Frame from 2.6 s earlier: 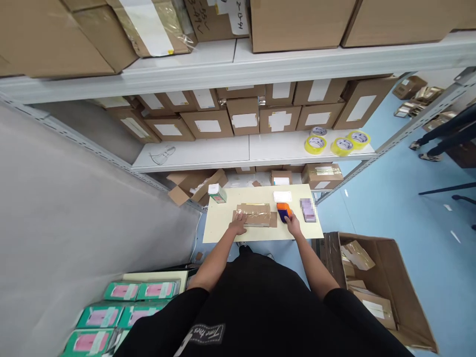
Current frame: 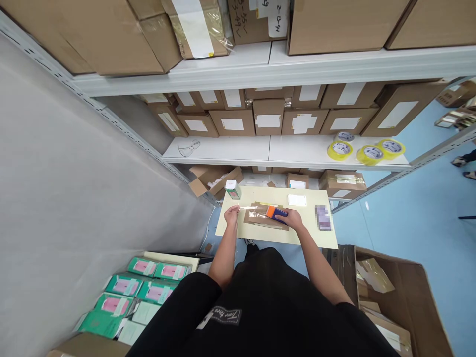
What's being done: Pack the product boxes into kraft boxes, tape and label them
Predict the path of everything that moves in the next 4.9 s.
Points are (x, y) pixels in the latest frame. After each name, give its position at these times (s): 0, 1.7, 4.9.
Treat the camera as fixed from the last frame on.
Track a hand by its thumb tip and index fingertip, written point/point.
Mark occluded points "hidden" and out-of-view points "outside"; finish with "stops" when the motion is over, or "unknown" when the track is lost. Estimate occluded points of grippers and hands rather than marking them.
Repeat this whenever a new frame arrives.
orange and blue tape dispenser: (276, 213) (274, 213) (307, 223)

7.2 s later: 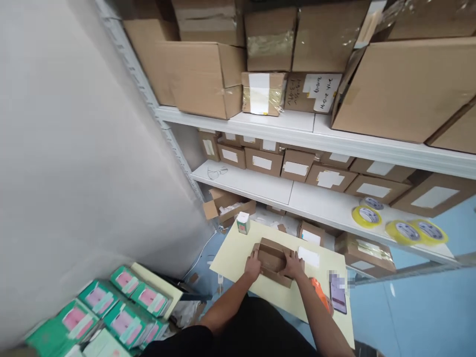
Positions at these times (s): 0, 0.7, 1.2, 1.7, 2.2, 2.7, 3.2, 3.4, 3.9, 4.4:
small kraft cardboard box: (274, 261) (237, 297) outside outside outside outside outside outside outside (234, 306)
white padding sheet: hidden hidden hidden hidden hidden outside outside outside outside (230, 311)
right hand: (280, 273)/(283, 252) (242, 282)/(240, 268) outside outside outside outside outside outside outside (256, 303)/(253, 283)

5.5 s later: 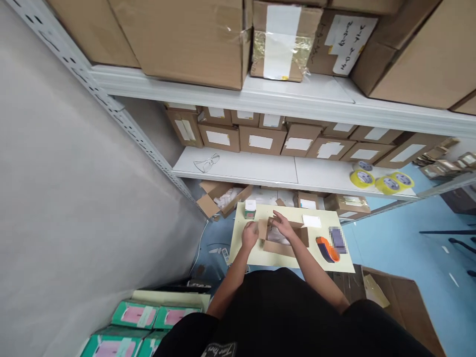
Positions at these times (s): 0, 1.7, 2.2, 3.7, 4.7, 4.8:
small kraft cardboard box: (281, 237) (283, 236) (282, 233) (278, 352) outside outside
green and white product box: (250, 209) (284, 231) (279, 233) (268, 335) outside outside
left hand: (256, 230)/(259, 223) (272, 237)/(270, 217) (271, 250)/(271, 237) outside outside outside
right hand: (271, 220)/(271, 210) (300, 233)/(304, 225) (298, 238)/(301, 229) (265, 334)/(264, 331) outside outside

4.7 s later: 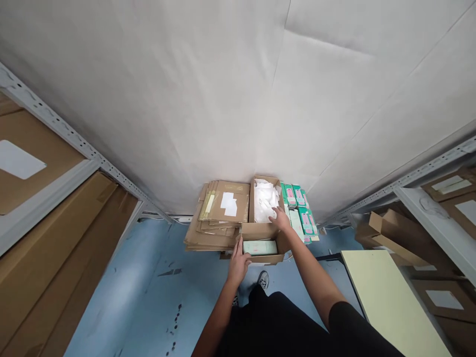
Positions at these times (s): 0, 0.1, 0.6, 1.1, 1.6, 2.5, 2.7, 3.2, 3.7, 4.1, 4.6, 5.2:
small kraft cardboard box: (261, 245) (263, 243) (263, 243) (264, 244) (276, 249) (426, 336) (437, 339) (430, 304) (407, 296) (403, 298) (412, 298) (410, 300)
green and white product box: (260, 247) (262, 246) (262, 245) (263, 245) (271, 254) (401, 326) (415, 332) (414, 299) (398, 295) (396, 299) (402, 296) (402, 298)
white padding sheet: hidden hidden (269, 203) (270, 208) (276, 249) (410, 328) (422, 333) (422, 303) (403, 297) (401, 300) (406, 297) (405, 298)
left hand: (248, 262)/(250, 262) (250, 261)/(253, 261) (250, 260)/(254, 260) (250, 259)/(253, 260) (260, 263)/(263, 264) (373, 309)/(377, 314) (387, 314)/(390, 319) (387, 284)/(391, 288) (384, 274)/(380, 269) (366, 280)/(387, 285) (389, 280)/(391, 278) (396, 278)/(416, 283)
right hand: (270, 217)/(272, 208) (269, 215)/(270, 206) (267, 209)/(266, 207) (274, 214)/(273, 213) (285, 255)/(285, 241) outside outside (440, 336)/(454, 334) (415, 336)/(435, 351) (400, 316)/(413, 325) (418, 327)/(409, 328) (401, 323)/(408, 339)

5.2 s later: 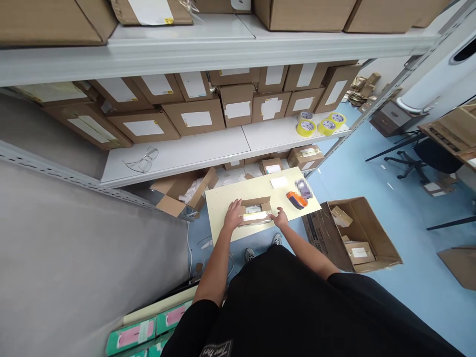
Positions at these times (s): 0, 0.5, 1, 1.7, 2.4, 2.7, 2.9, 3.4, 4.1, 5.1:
small kraft cardboard box: (255, 211) (254, 212) (268, 200) (268, 200) (268, 201) (272, 202) stops
orange and blue tape dispenser: (297, 200) (297, 200) (294, 199) (285, 197) (275, 195) (276, 198) (277, 198) (276, 199) (276, 199) (281, 195)
left hand: (241, 216)/(241, 200) (247, 229)/(246, 212) (263, 219)/(260, 201) (268, 217)/(256, 203) (268, 218)/(258, 203) (267, 198)/(262, 195) (277, 189)/(275, 191) (281, 188)/(276, 190) (277, 188)/(277, 190) (244, 186)/(244, 189)
right hand: (270, 215)/(276, 209) (274, 215)/(277, 209) (299, 203)/(300, 194) unknown

